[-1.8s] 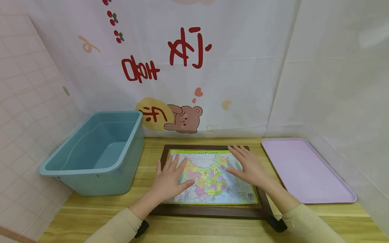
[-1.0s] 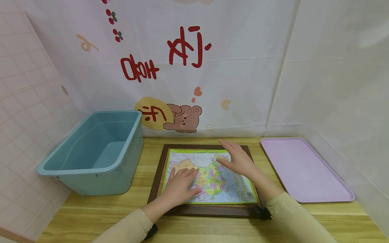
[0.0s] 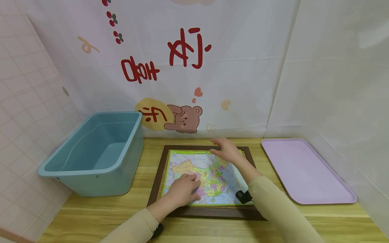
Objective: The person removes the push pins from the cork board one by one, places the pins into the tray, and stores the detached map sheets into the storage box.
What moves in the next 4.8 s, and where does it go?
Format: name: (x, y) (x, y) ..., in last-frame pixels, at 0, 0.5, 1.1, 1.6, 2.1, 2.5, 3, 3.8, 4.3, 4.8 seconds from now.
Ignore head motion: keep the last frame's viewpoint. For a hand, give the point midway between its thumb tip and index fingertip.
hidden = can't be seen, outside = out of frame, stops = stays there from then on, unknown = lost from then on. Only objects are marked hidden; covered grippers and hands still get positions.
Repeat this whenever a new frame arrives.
right hand: (211, 146) (208, 145) (208, 150) (207, 154) (207, 154) stops

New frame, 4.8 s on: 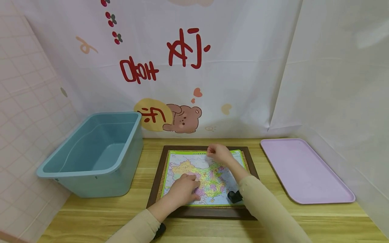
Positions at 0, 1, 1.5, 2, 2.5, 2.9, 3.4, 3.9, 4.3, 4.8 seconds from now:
small metal push pin: (207, 155) (222, 156) (236, 154) (251, 153) (265, 151) (275, 151) (284, 153) (285, 159) (286, 163) (287, 165)
right hand: (209, 155) (225, 157) (239, 155) (254, 153) (268, 152) (278, 151) (287, 154) (289, 160) (291, 164) (292, 166)

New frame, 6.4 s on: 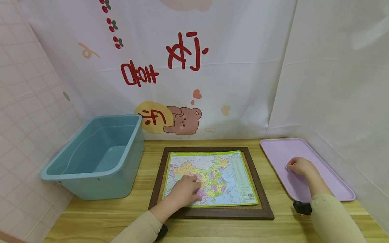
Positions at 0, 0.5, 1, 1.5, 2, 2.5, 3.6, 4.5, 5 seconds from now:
left hand: (201, 195) (201, 195) (201, 194) (201, 194) (201, 194) (202, 194) (200, 189) (181, 175) (173, 171)
right hand: (291, 168) (284, 164) (277, 161) (272, 160) (267, 160) (262, 162) (256, 166) (255, 168) (255, 169)

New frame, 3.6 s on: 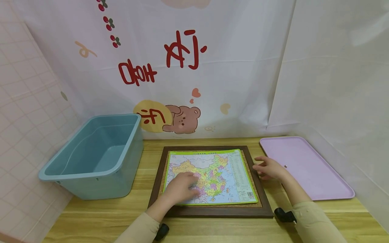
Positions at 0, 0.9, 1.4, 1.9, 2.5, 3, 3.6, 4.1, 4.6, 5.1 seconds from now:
left hand: (199, 188) (181, 175) (172, 170) (172, 169) (172, 169) (171, 169) (168, 166) (166, 163) (167, 164) (170, 166)

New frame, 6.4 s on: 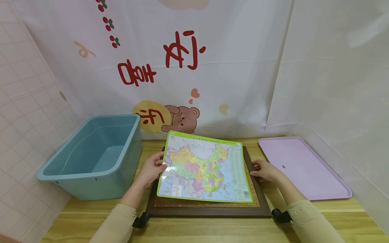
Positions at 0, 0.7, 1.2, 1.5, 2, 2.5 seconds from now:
green-bordered map sheet of China: (204, 167) (201, 155) (194, 145) (189, 142) (175, 137) (157, 132)
left hand: (167, 159) (161, 152) (150, 142) (143, 139) (126, 135) (107, 133)

